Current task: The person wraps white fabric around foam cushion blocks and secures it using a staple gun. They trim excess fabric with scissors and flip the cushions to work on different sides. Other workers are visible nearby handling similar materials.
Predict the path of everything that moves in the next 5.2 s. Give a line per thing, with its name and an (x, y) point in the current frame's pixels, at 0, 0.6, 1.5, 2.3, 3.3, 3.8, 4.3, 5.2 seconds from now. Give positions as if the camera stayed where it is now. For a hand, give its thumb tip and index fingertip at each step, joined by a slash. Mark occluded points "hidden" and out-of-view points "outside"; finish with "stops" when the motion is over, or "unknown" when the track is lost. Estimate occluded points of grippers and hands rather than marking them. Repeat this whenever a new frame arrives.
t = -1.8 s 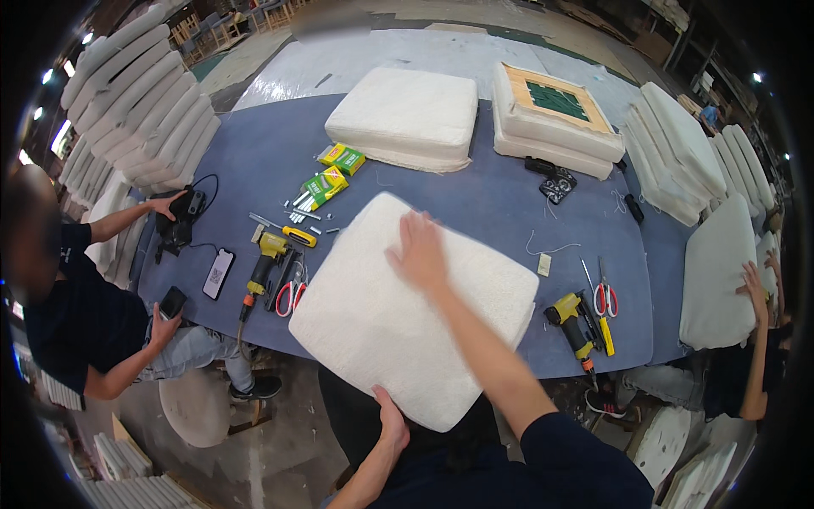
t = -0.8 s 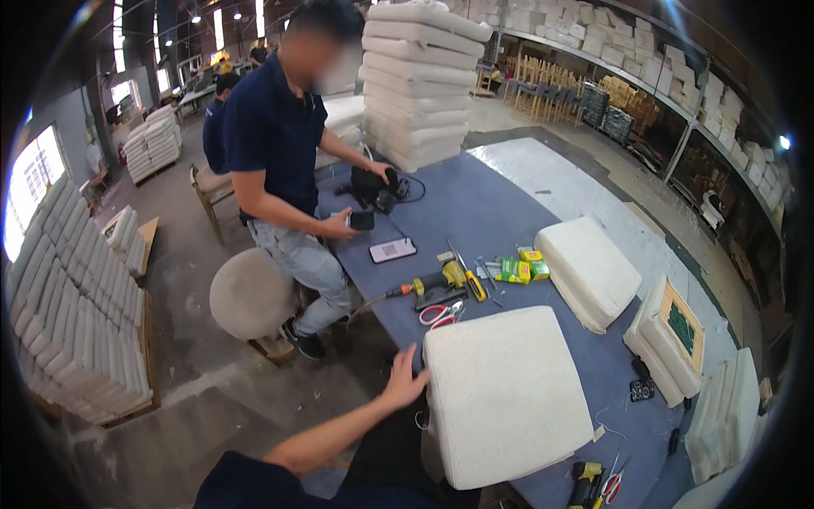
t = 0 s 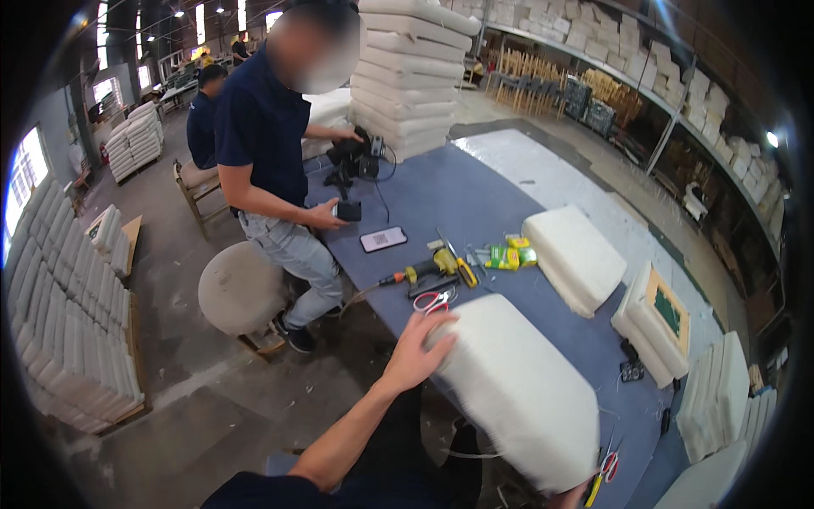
white fabric-covered seat cushion: (519, 388) (583, 378) (576, 386) (566, 382) (578, 408) (580, 405) (561, 353) (564, 358)
yellow and black pneumatic staple gun: (596, 467) (596, 467) (596, 467) (596, 467) (596, 467) (596, 467) (596, 467) (639, 392)
small beige card: (604, 415) (604, 415) (604, 415) (604, 415) (630, 439) (625, 436) hidden hidden
left hand: (453, 342)/(451, 318) (559, 390)/(598, 336) (593, 421)/(644, 418) (612, 425)/(652, 391) (598, 453)/(638, 409) (600, 447)/(638, 406) (641, 346)/(649, 312) (632, 348)/(655, 317)
right hand: (566, 452)/(557, 446) (599, 446)/(588, 433) (609, 436)/(600, 428) (592, 435)/(580, 432) (630, 444)/(648, 424) (630, 438)/(649, 424) (585, 434)/(604, 429) (629, 387)/(626, 382)

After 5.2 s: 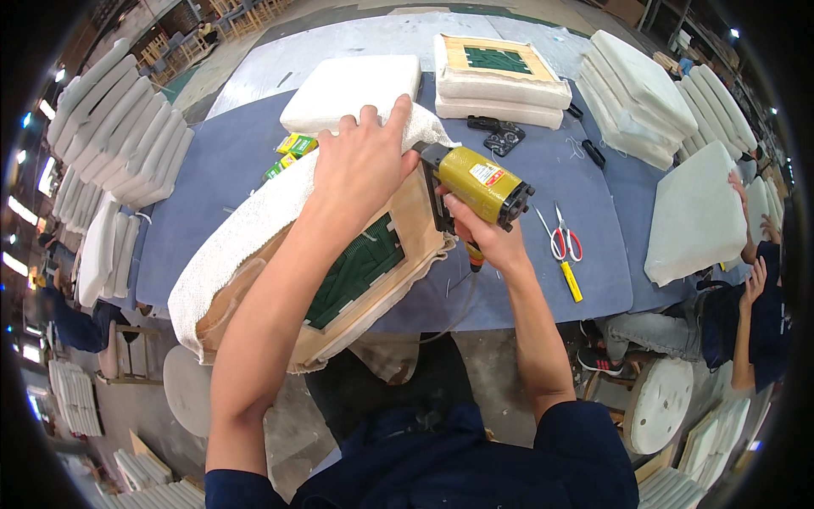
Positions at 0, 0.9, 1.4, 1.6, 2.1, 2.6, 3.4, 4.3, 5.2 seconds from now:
white fabric-covered seat cushion: (324, 248) (319, 235) (324, 236) (325, 239) (316, 241) (313, 246) (304, 251) (302, 256) (286, 264)
yellow and black pneumatic staple gun: (471, 188) (397, 238) (437, 186) (426, 203) (383, 255) (403, 212) (350, 275) (319, 270) (291, 281)
left hand: (409, 153)/(403, 97) (350, 152)/(372, 118) (348, 167)/(382, 122) (345, 176)/(382, 124) (300, 158)/(320, 134) (305, 190)/(337, 140) (268, 189)/(286, 155) (270, 232)/(292, 167) (235, 258)/(251, 201)
right hand: (447, 198)/(443, 191) (373, 270)/(386, 243) (407, 206)/(409, 197) (392, 222)/(397, 214) (358, 289)/(376, 252) (370, 231)/(375, 228) (336, 305)/(352, 265) (309, 297)/(322, 257) (289, 303)/(302, 264)

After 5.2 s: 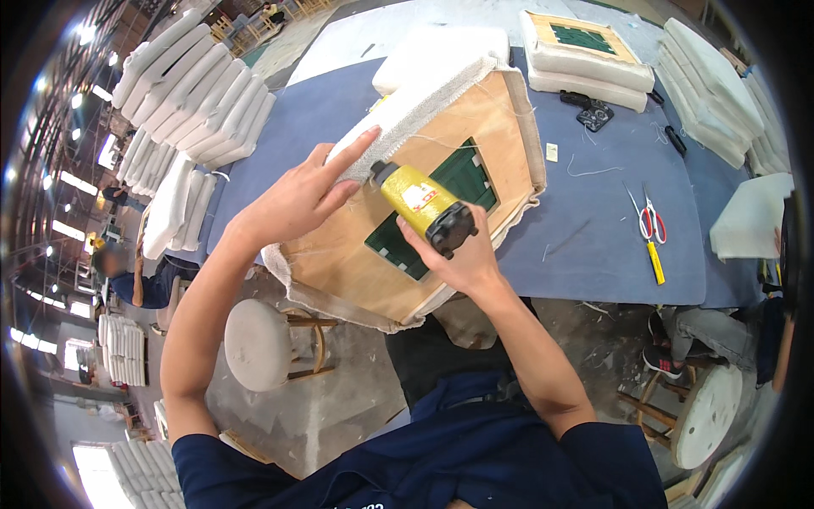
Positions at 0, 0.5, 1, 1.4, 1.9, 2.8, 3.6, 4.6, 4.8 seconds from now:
white fabric-covered seat cushion: (404, 197) (398, 196) (392, 199) (394, 199) (382, 207) (364, 219) (395, 220) (432, 172) (453, 191)
yellow and black pneumatic staple gun: (422, 204) (419, 244) (422, 264) (393, 247) (397, 272) (365, 278) (565, 238) (603, 253) (603, 253)
left hand: (348, 187)/(373, 131) (316, 175)/(330, 137) (311, 222)/(332, 171) (316, 231)/(333, 169) (301, 219)/(306, 172) (296, 276)/(297, 219) (411, 353)/(295, 278) (455, 194)/(463, 105) (472, 223)/(495, 134)
right hand: (400, 240)/(417, 202) (396, 267)/(406, 240) (411, 285)/(422, 266) (376, 270)/(384, 244) (383, 292)/(391, 267) (355, 304)/(359, 282) (562, 254)/(576, 224) (501, 234)/(496, 209) (574, 204)/(530, 207)

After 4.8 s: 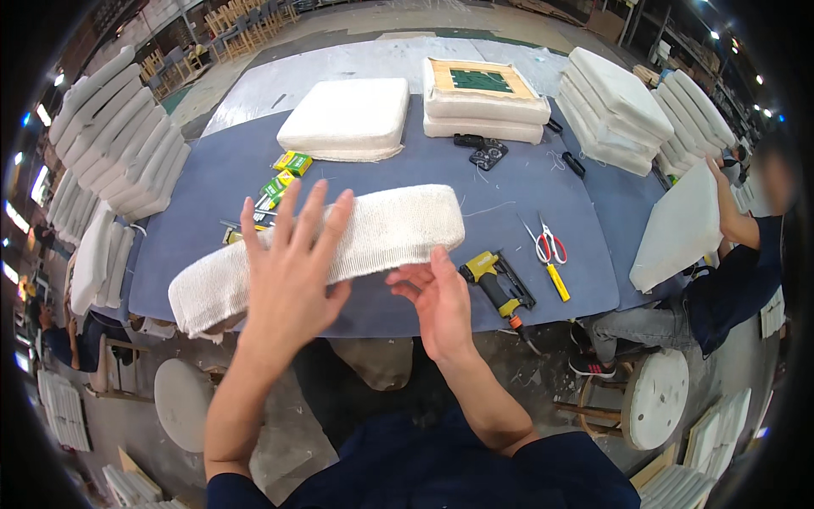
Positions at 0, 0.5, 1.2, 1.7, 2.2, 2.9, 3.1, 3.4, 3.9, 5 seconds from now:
white fabric-covered seat cushion: (324, 252) (320, 246) (318, 198) (310, 219) (318, 244) (303, 191) (297, 192) (295, 197) (301, 197) (302, 187)
yellow and black pneumatic staple gun: (496, 282) (496, 282) (496, 282) (496, 282) (496, 282) (496, 282) (489, 275) (473, 192) (441, 149) (399, 150)
small beige card: hidden hidden (437, 194) (442, 165) (436, 213) (410, 244) (410, 244) (410, 244) (410, 244) hidden
left hand: (345, 278)/(354, 197) (363, 254)/(400, 209) (397, 204)/(404, 135) (405, 228)/(384, 142) (416, 246)/(403, 159) (397, 132)/(383, 92) (400, 133)/(395, 91) (396, 130)/(389, 89) (389, 136)/(389, 89) (336, 124)/(360, 93)
right hand: (438, 249)/(400, 257) (426, 249)/(409, 262) (435, 192)/(444, 194) (454, 170)/(450, 168) (440, 211)/(441, 181) (470, 289)/(483, 261) (480, 296)/(497, 266) (464, 223)/(469, 209) (414, 171)/(411, 167) (369, 172)/(371, 170)

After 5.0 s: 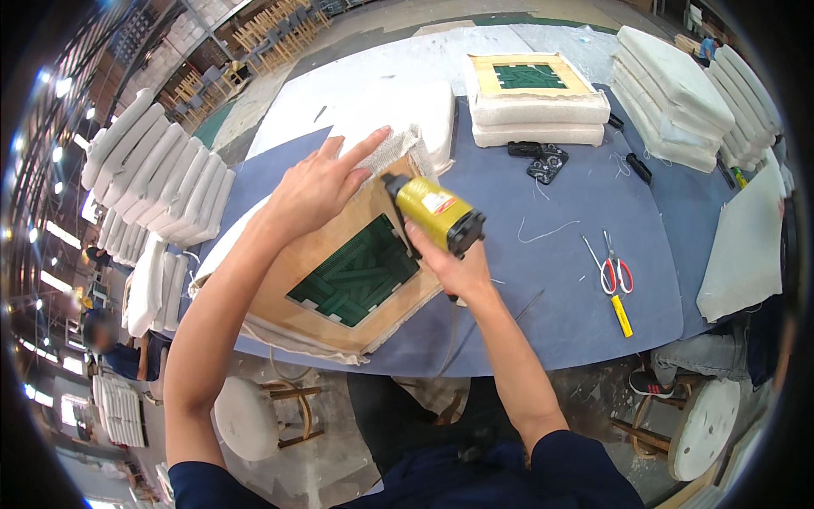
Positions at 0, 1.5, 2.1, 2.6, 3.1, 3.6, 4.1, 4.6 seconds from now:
white fabric-covered seat cushion: (331, 255) (333, 254) (335, 261) (432, 306) (410, 341) (421, 346) stops
yellow and black pneumatic staple gun: (434, 214) (406, 218) (436, 275) (565, 317) (562, 313) (562, 313) (446, 363) (390, 408)
left hand: (360, 174)/(383, 131) (328, 199)/(353, 153) (334, 219)/(344, 155) (345, 426)/(309, 430) (341, 431)/(306, 426) (348, 418)/(351, 395) (397, 406)/(347, 351) (386, 403)/(359, 379)
right hand: (405, 230)/(409, 222) (384, 235)/(389, 228) (429, 288)/(441, 271) (585, 324)/(597, 306) (595, 323)/(611, 324) (588, 350)/(585, 360) (479, 407)/(496, 384) (372, 295)/(376, 290)

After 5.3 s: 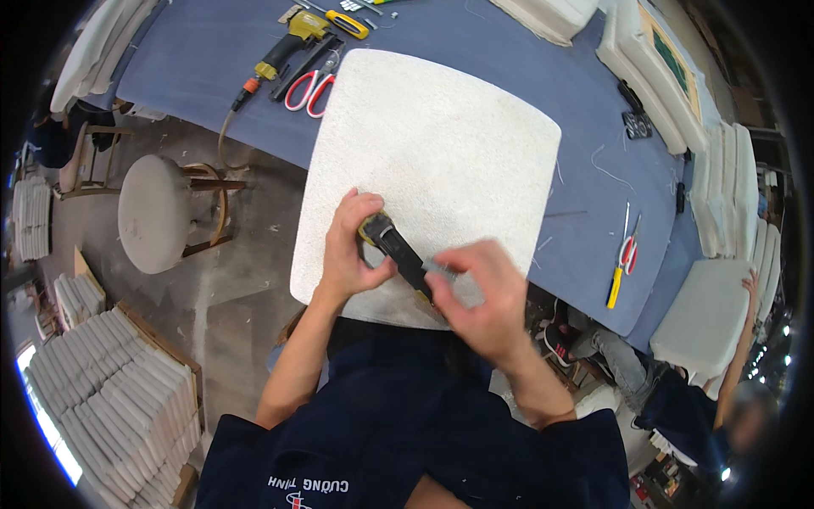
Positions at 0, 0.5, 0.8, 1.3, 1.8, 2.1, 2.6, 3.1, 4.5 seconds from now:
yellow and black pneumatic staple gun: (397, 251) (405, 251) (405, 250) (406, 254) (391, 244) (391, 244) (419, 274) (408, 271) (411, 262)
strip of metal staples: (439, 268) (439, 291) (439, 283) hidden hidden hidden hidden hidden hidden
right hand: (434, 267)/(442, 252) (437, 303)/(446, 290) (437, 293)/(442, 274) (440, 290)/(444, 278) (400, 280)/(406, 258) (386, 281)/(391, 264) (382, 27)/(384, 16) (403, 43)/(400, 34) (444, 266)/(445, 263)

